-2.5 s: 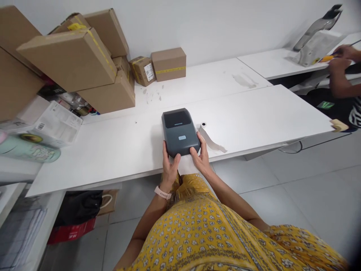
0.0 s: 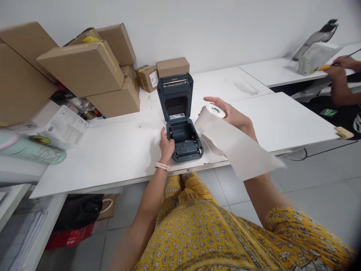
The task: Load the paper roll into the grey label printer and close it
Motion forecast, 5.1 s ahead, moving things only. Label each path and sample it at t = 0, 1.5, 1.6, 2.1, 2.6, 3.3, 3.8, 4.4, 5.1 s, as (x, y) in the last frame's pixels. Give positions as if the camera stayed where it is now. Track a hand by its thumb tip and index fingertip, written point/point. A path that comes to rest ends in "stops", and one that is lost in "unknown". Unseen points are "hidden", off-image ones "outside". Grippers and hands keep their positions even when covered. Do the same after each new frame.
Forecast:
grey label printer: (182, 129) (182, 130) (182, 129) (182, 129) (181, 129) (181, 129) (182, 128) (184, 137) (184, 137)
large wide white paper roll: (211, 118) (199, 122) stops
small narrow white paper roll: hidden (215, 126) (208, 121) (186, 138) (185, 138) (181, 138) (182, 137) hidden hidden
left hand: (172, 141)/(164, 127) (173, 141)/(168, 126) (172, 141)/(167, 127) (174, 140)/(168, 128) (175, 140)/(168, 128) (183, 146)/(168, 136) (188, 155)/(166, 144) (191, 158)/(163, 147) (178, 153)/(167, 146)
right hand: (210, 123)/(206, 100) (219, 121)/(207, 122) (209, 121)/(197, 116) (181, 138)/(180, 137) unknown

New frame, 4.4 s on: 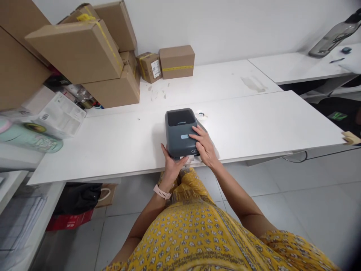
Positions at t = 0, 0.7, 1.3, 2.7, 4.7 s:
left hand: (189, 155)/(161, 142) (176, 150)/(165, 141) (174, 156)/(171, 155) (176, 154)/(166, 141) (172, 137)/(166, 122)
right hand: (197, 144)/(187, 136) (195, 144)/(198, 132) (196, 144)/(190, 134) (192, 149)/(191, 137) unknown

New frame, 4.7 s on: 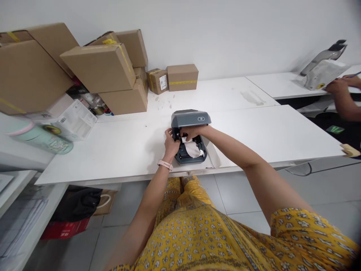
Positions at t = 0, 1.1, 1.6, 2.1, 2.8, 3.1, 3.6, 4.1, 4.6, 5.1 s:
large wide white paper roll: (206, 126) (206, 126) (206, 126) (206, 126) (206, 125) (210, 121) (186, 134) stops
small narrow white paper roll: hidden (187, 138) (190, 133) (221, 137) (215, 136) stops

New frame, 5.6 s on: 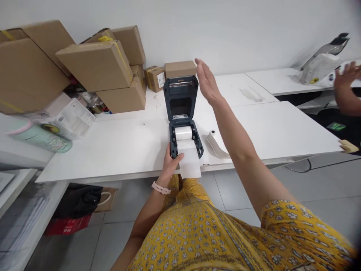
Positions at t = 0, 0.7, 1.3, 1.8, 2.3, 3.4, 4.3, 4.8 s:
grey label printer: (183, 129) (186, 136) (188, 137) (184, 133) (185, 133) (185, 137) stops
left hand: (184, 152)/(172, 140) (183, 160)/(168, 146) (190, 125)/(178, 110) (202, 141)/(201, 126) (196, 128)/(195, 122) (189, 166)/(188, 168) (174, 150)/(169, 140) (178, 151)/(169, 141)
right hand: (198, 65)/(191, 63) (198, 153)/(189, 143) (202, 132)/(190, 135) (177, 145)/(172, 138) unknown

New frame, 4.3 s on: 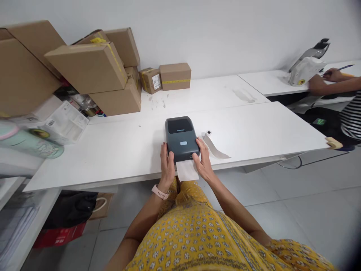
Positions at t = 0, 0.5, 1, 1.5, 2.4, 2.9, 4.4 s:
grey label printer: (182, 139) (182, 139) (183, 135) (179, 130) stops
large wide white paper roll: hidden hidden (180, 136) (180, 136) (220, 128) (216, 125) (199, 123)
small narrow white paper roll: (208, 135) (208, 135) (208, 135) (208, 135) (208, 135) (208, 135) (181, 134)
left hand: (170, 153)/(165, 143) (175, 154)/(166, 144) (163, 137)/(161, 126) (171, 132)/(165, 124) stops
right hand: (194, 155)/(196, 140) (193, 154)/(199, 141) (194, 133)/(199, 117) (184, 92)/(190, 77) (218, 138)/(208, 117) (216, 130)/(215, 118) (181, 137)/(179, 131)

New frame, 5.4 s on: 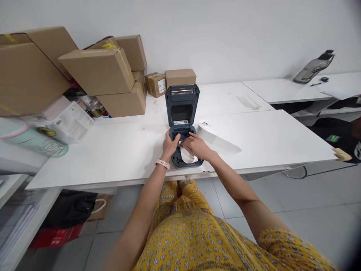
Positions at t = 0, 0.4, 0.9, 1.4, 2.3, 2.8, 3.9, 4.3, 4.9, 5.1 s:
grey label printer: (183, 134) (183, 134) (183, 134) (183, 134) (186, 141) (186, 143) (185, 143) (186, 142) (187, 141) (188, 139)
left hand: (178, 134)/(171, 130) (178, 134)/(171, 130) (178, 134)/(172, 130) (182, 140)/(170, 133) (188, 166)/(171, 151) (178, 153)/(171, 146) (195, 165)/(192, 174) (189, 171)/(188, 182) (174, 158)/(170, 147) (170, 144)/(168, 134)
right hand: (183, 146)/(181, 147) (187, 154)/(181, 150) (187, 160)/(180, 153) (187, 166)/(181, 159) (207, 127)/(193, 121) (197, 152)/(201, 140) (198, 151)/(187, 148) (189, 153)/(186, 150) (203, 154)/(204, 140) (205, 139)/(205, 123)

